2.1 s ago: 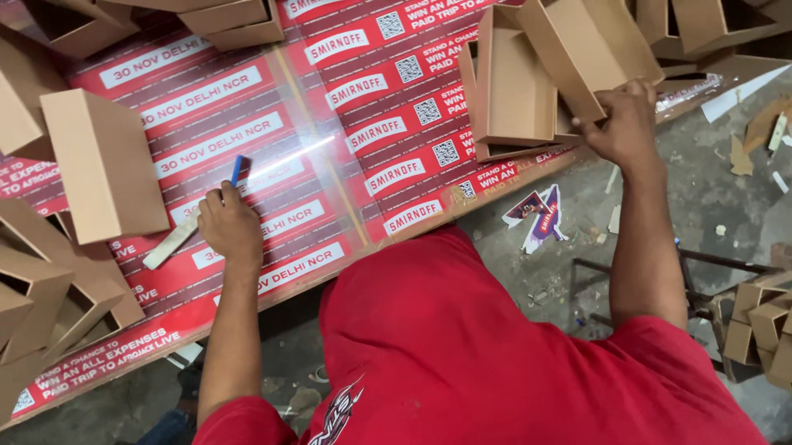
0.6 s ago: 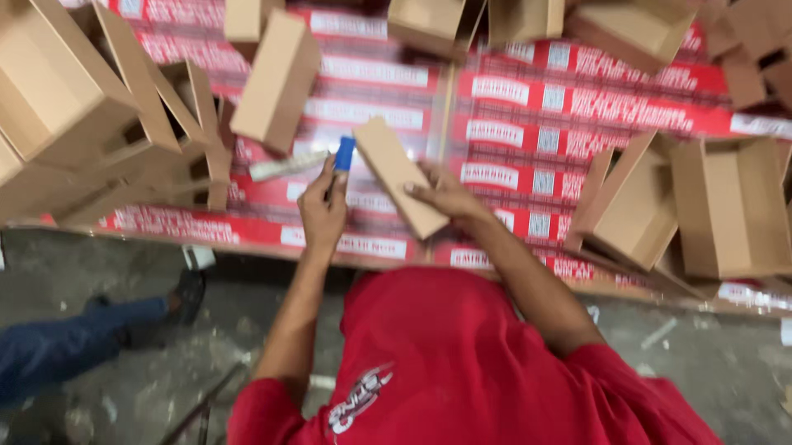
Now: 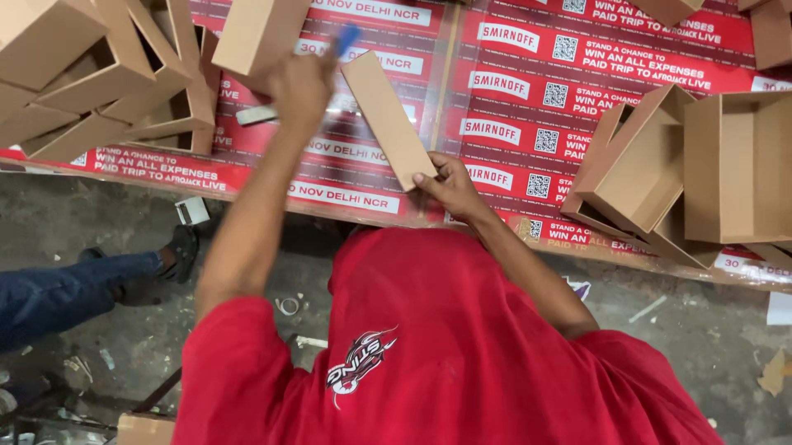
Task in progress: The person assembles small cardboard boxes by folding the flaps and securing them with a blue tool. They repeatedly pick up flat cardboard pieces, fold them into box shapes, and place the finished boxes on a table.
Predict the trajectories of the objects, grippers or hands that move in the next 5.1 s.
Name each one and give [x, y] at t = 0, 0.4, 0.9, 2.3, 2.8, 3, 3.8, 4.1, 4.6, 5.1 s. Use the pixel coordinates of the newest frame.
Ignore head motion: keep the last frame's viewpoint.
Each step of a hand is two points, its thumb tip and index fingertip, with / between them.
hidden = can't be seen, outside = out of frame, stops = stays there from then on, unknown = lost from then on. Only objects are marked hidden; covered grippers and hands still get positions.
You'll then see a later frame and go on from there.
blue-tipped hand tool: [343, 44] [395, 144] [386, 134] [354, 115] [366, 113] [366, 113] [362, 111] [366, 110] [357, 166] [321, 139]
open brown cardboard box: [742, 167] [742, 167] [742, 167] [742, 167] [742, 167] [742, 167] [779, 203] outside [783, 174] [770, 170]
open brown cardboard box: [389, 120] [387, 125] [383, 116] [506, 132] [652, 162] [658, 159] [667, 188] [680, 175] [694, 171] [694, 171]
open brown cardboard box: [260, 35] [260, 35] [260, 35] [260, 35] [260, 35] [260, 35] [260, 35] [260, 35] outside [354, 66]
left hand: [335, 57]/[321, 73] [378, 158]/[384, 142] [368, 149]/[374, 131] [348, 126]/[348, 106] [359, 125]/[359, 104] [358, 127]/[358, 106] [357, 124]/[353, 104] [361, 124]/[355, 103] [358, 188]/[348, 176] [321, 159]/[310, 141]
right hand: [420, 181]/[412, 169] [414, 169]/[409, 155] [411, 180]/[406, 163] [515, 236]/[510, 229] [644, 245]/[640, 226] [632, 252]/[664, 225] [708, 205]/[726, 198] [711, 165]/[747, 139] [253, 90]/[201, 32] [344, 132]/[341, 121]

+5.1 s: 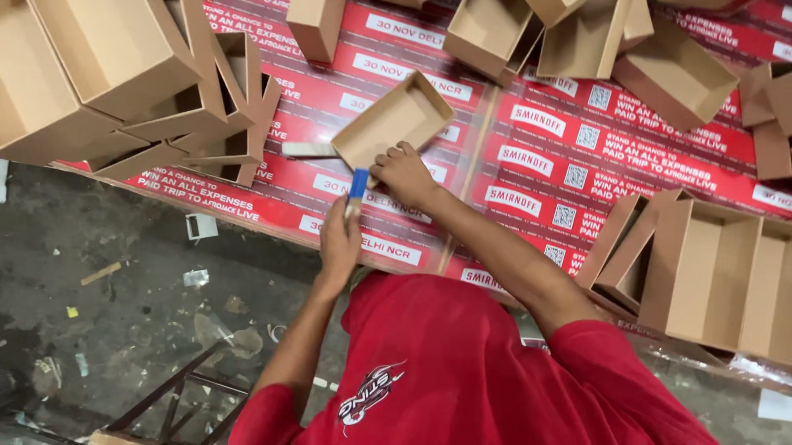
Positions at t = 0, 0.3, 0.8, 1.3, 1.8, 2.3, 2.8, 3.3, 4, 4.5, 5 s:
blue-tipped hand tool: [356, 192] [385, 182] [417, 209] [395, 141] [432, 216] [382, 78] [446, 197] [445, 205] [433, 153] [434, 185] [398, 121]
open brown cardboard box: [394, 127] [433, 193] [421, 185] [416, 187] [421, 161] [419, 168] [441, 165] [423, 151] [456, 166] [438, 180] [429, 187]
left hand: [354, 210]/[346, 192] [372, 204]/[372, 176] [408, 223]/[410, 189] [372, 155]/[388, 134] [418, 223]/[431, 203] [379, 91]/[384, 73] [424, 200]/[444, 182] [432, 210]/[446, 193] [417, 162]/[427, 141] [423, 195]/[431, 170] [397, 131]/[400, 113]
right hand: [376, 186]/[375, 175] [409, 211]/[410, 212] [452, 221]/[440, 202] [434, 214]/[428, 216] [427, 230]/[424, 212] [426, 235]/[425, 211] [431, 206]/[427, 194] [428, 221]/[426, 212] [439, 230]/[435, 218] [440, 233]/[431, 210] [440, 221]/[430, 208]

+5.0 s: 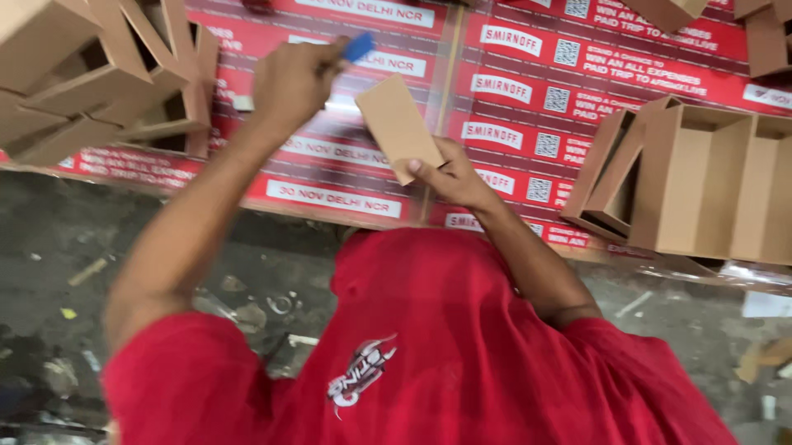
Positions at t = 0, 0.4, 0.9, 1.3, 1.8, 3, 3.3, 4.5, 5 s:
blue-tipped hand tool: [351, 52] [412, 146] [389, 89] [355, 100] [348, 107] [326, 94] [397, 129] [405, 128] [400, 139]
open brown cardboard box: [400, 127] [385, 105] [395, 128] [406, 175] [730, 200] [761, 200] stops
open brown cardboard box: hidden hidden hidden hidden hidden outside [378, 96] [403, 113] [378, 102]
left hand: [352, 65]/[352, 43] [390, 156]/[405, 138] [370, 106]/[383, 95] [350, 104]/[353, 91] [339, 118]/[336, 107] [324, 110]/[318, 98] [377, 140]/[383, 112] [383, 131]/[382, 123] [378, 147]/[390, 126]
right hand: [415, 162]/[404, 151] [405, 171]/[395, 162] [411, 177]/[405, 157] [422, 240]/[426, 221] [702, 244]/[700, 245] outside [418, 164]/[414, 147] [409, 157]/[400, 139] [399, 170]/[392, 155]

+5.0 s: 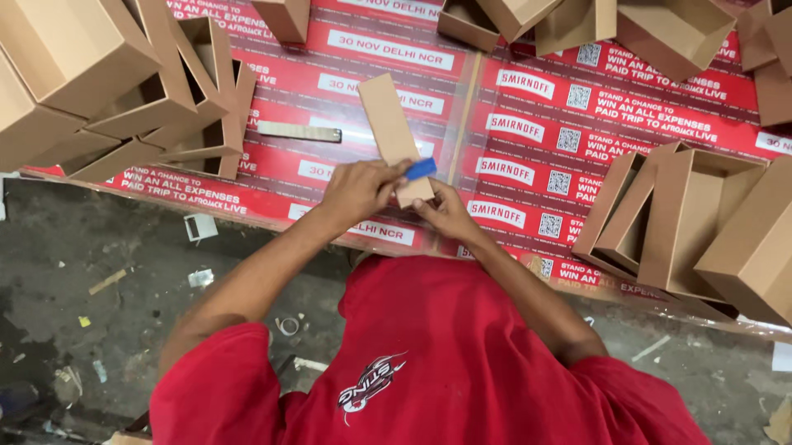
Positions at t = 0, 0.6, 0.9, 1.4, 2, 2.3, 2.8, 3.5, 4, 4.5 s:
blue-tipped hand tool: [415, 172] [399, 141] [421, 177] [411, 184] [372, 140] stops
open brown cardboard box: [752, 241] [752, 241] [752, 241] [752, 241] [752, 241] [752, 241] outside outside [786, 316] outside
open brown cardboard box: [396, 138] [403, 151] [413, 161] [399, 155] [615, 161] [705, 208] [672, 206] [670, 225] [661, 230] [675, 226]
left hand: [394, 178]/[406, 159] [386, 153]/[393, 133] [398, 188]/[408, 164] [391, 192]/[399, 181] [438, 145]/[440, 122] [456, 169]/[459, 149] [421, 169]/[425, 154] [415, 170]/[421, 156] stops
right hand: [413, 200]/[407, 186] [428, 203]/[424, 183] [419, 204]/[415, 191] [406, 217]/[401, 204] [579, 243]/[589, 238] [652, 219]/[660, 221] [721, 227]/[767, 228] [718, 264]/[742, 232] [694, 288]/[744, 259] [718, 277]/[745, 265]

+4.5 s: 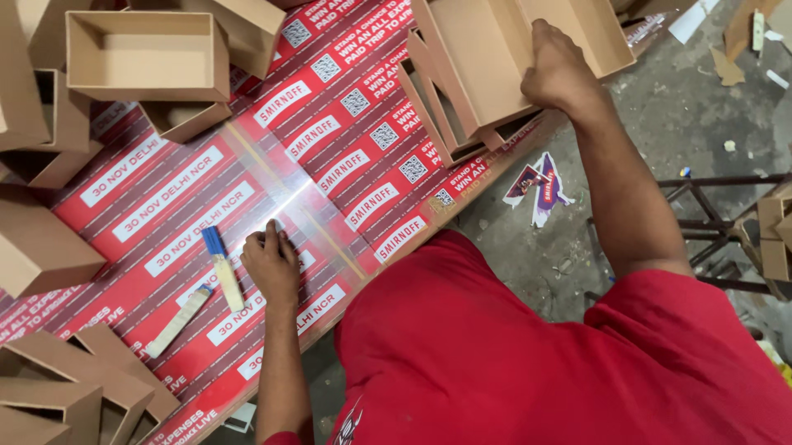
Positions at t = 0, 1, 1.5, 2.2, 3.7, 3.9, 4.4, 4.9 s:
blue-tipped hand tool: [222, 265] [222, 265] [211, 242] [306, 254] [288, 259] [201, 221] [252, 256] [263, 284]
open brown cardboard box: [592, 35] [560, 6] stops
open brown cardboard box: [480, 62] [468, 42] stops
open brown cardboard box: [147, 56] [157, 65] [248, 166] [257, 223] [253, 226] [262, 226] [303, 192] [296, 241]
left hand: [283, 234]/[273, 221] [245, 101]/[248, 103] [241, 255]/[206, 258] [302, 267]/[297, 256] [292, 257]/[287, 260] [200, 224]/[200, 225] [261, 251]/[257, 256] [276, 276]/[271, 283]
right hand: [534, 68]/[539, 41] [327, 163]/[308, 121] [312, 224]/[280, 192] [329, 237]/[310, 224] [316, 252]/[306, 245] [317, 242]/[308, 236] [320, 232]/[316, 228] [324, 282]/[300, 251]

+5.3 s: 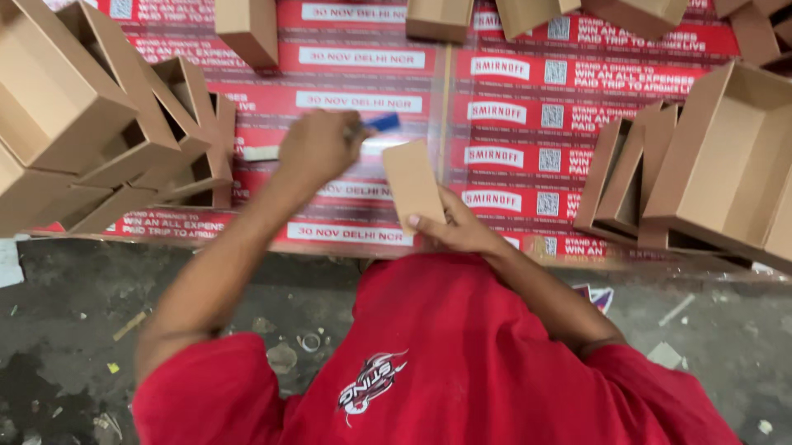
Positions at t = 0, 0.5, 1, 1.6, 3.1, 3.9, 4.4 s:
blue-tipped hand tool: [375, 126] [369, 123] [345, 133] [349, 132] [346, 116] [388, 134] [404, 165]
open brown cardboard box: [415, 187] [408, 170] outside outside stops
open brown cardboard box: [438, 19] [438, 19] [438, 19] [438, 19] [383, 162] [397, 154] [384, 145]
left hand: [374, 136]/[359, 134] [353, 133]/[354, 130] [344, 140]/[332, 144] [349, 137]/[335, 143] [330, 133]/[332, 135] [367, 150]/[373, 144] [384, 172]/[390, 159]
right hand: [413, 218]/[406, 197] [424, 223]/[419, 206] [770, 270]/outside outside [417, 218]/[409, 204] [415, 190]/[405, 181] [410, 199]/[405, 184]

